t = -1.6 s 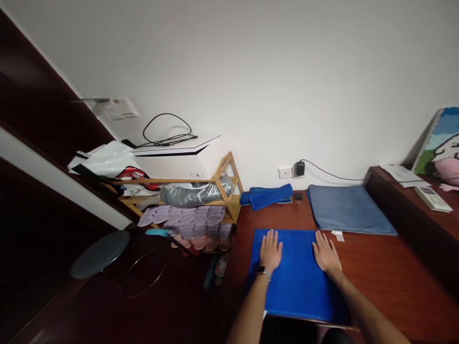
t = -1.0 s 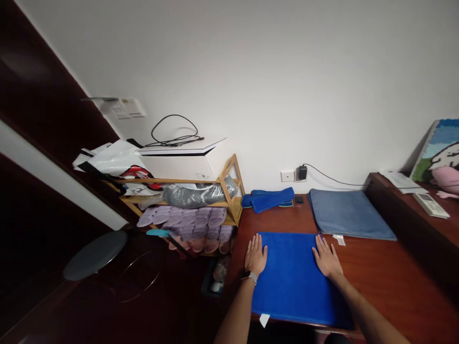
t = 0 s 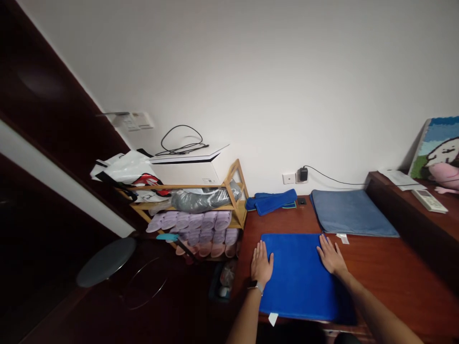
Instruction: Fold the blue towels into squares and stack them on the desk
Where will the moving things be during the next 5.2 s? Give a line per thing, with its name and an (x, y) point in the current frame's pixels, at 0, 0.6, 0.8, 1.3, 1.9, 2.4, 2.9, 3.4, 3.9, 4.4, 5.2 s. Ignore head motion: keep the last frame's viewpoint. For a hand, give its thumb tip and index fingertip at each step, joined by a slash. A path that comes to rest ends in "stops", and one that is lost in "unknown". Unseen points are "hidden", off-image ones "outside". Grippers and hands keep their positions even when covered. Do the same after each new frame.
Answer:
left hand: (270, 254)/(264, 241) (308, 261)/(304, 245) (312, 268)/(308, 251) (272, 269)/(266, 253) (315, 284)/(309, 264) (266, 282)/(262, 264) (278, 279)/(275, 262) (280, 281)/(276, 264) (267, 285)/(264, 267) (272, 276)/(271, 261) (276, 258)/(270, 243)
right hand: (318, 249)/(320, 238) (321, 256)/(322, 243) (321, 257)/(322, 244) (323, 267)/(325, 253) (327, 278)/(327, 262) (327, 277)/(329, 262) (327, 285)/(329, 267) (328, 284)/(329, 267) (327, 268)/(327, 254) (324, 268)/(325, 253) (320, 258)/(321, 245)

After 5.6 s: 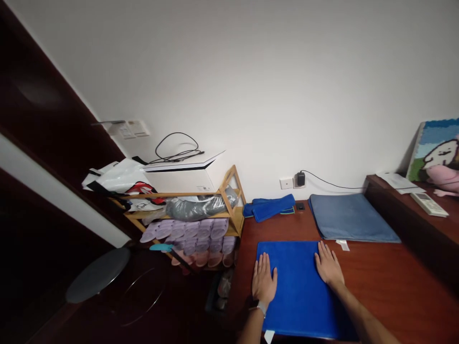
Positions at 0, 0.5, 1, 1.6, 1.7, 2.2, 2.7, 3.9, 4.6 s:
blue towel with white tag: (297, 286) (297, 284) (296, 279) (295, 283) (296, 285) (301, 288) (318, 320) (358, 198) (351, 218)
left hand: (274, 269)/(269, 253) (275, 266)/(273, 251) (281, 258)/(278, 246) (257, 269)/(260, 266) (258, 288)/(262, 284) (260, 332)/(266, 323) (261, 339)/(269, 329) (326, 210)/(329, 211) (285, 249)/(288, 241)
right hand: (316, 255)/(319, 244) (316, 255)/(318, 243) (316, 254)/(316, 243) (337, 306)/(329, 295) (344, 340)/(333, 322) outside/(342, 334) outside/(381, 341) (404, 211)/(395, 208) (388, 254)/(384, 243)

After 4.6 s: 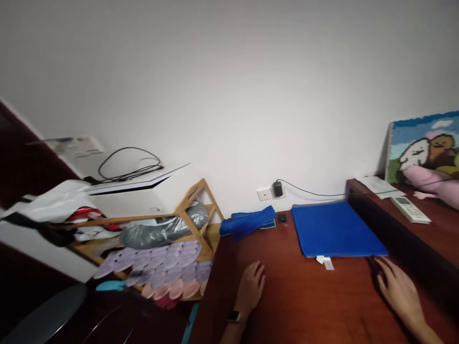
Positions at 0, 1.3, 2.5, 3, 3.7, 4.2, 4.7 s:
blue towel with white tag: (250, 222) hidden outside outside outside outside (297, 332)
left hand: (262, 275)/(265, 265) (225, 284)/(230, 285) outside/(223, 335) (125, 315)/(148, 282) outside (197, 281)/(200, 275) (226, 306)/(226, 288)

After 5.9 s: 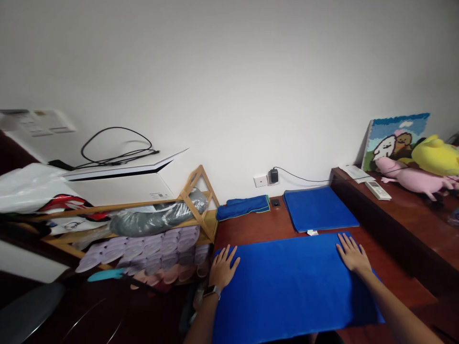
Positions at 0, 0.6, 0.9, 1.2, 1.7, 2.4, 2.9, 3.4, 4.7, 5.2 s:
blue towel with white tag: (293, 287) (295, 287) (295, 286) (296, 286) (296, 285) (299, 284) (299, 285) (303, 282) (297, 284) (293, 284)
left hand: (238, 259)/(236, 247) (237, 258)/(234, 245) (237, 257)/(234, 245) (237, 257)/(235, 245) (236, 257)/(234, 246) (236, 256)/(233, 245) (236, 257)/(233, 245) (236, 258)/(230, 245) (244, 263)/(241, 249) (250, 287)/(249, 269)
right hand: (339, 245)/(340, 234) (292, 251)/(291, 238) (307, 249)/(307, 237) (340, 241)/(343, 231) (339, 240)/(343, 231) (321, 246)/(322, 234) (344, 241)/(347, 232) (272, 255)/(273, 242) (294, 262)/(293, 246) (286, 275)/(286, 258)

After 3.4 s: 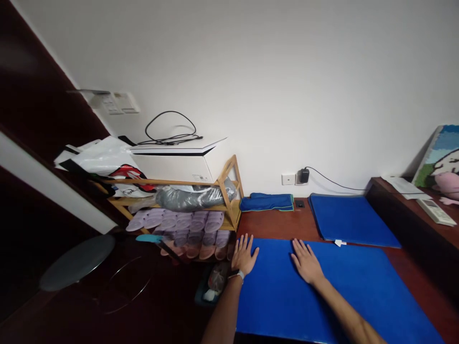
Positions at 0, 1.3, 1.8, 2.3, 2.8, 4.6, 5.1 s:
blue towel with white tag: (326, 290) (320, 290) (315, 288) (318, 285) (321, 287) (313, 277) (306, 271)
left hand: (257, 248)/(252, 235) (266, 255)/(264, 240) (270, 279)/(270, 262) (268, 279)/(270, 262) (249, 300)/(251, 279) unknown
right hand: (294, 254)/(295, 241) (319, 266)/(319, 250) (309, 277)/(309, 260) (394, 292)/(395, 276) (278, 296)/(278, 274) (387, 248)/(381, 243) (380, 244)/(376, 245)

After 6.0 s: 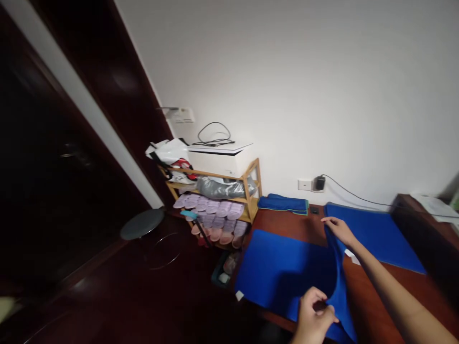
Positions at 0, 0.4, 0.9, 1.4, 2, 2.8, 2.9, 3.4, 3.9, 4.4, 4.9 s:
blue towel with white tag: (301, 279) (271, 276) (269, 275) (268, 279) (310, 310) (318, 334) outside outside outside (296, 288) (294, 283)
left hand: (338, 306)/(326, 303) (237, 295)/(240, 295) (232, 296)/(238, 293) (229, 273)/(231, 278) (240, 228)/(239, 231) (235, 260)/(230, 256) (235, 263)/(233, 257) (220, 306)/(233, 305) (235, 284)/(239, 283) (273, 240)/(278, 236) (274, 269)/(275, 256)
right hand: (324, 220)/(320, 221) (254, 232)/(252, 232) (255, 235)/(254, 235) (283, 230)/(287, 230) (386, 265)/(377, 258) outside/(426, 332) outside outside unknown

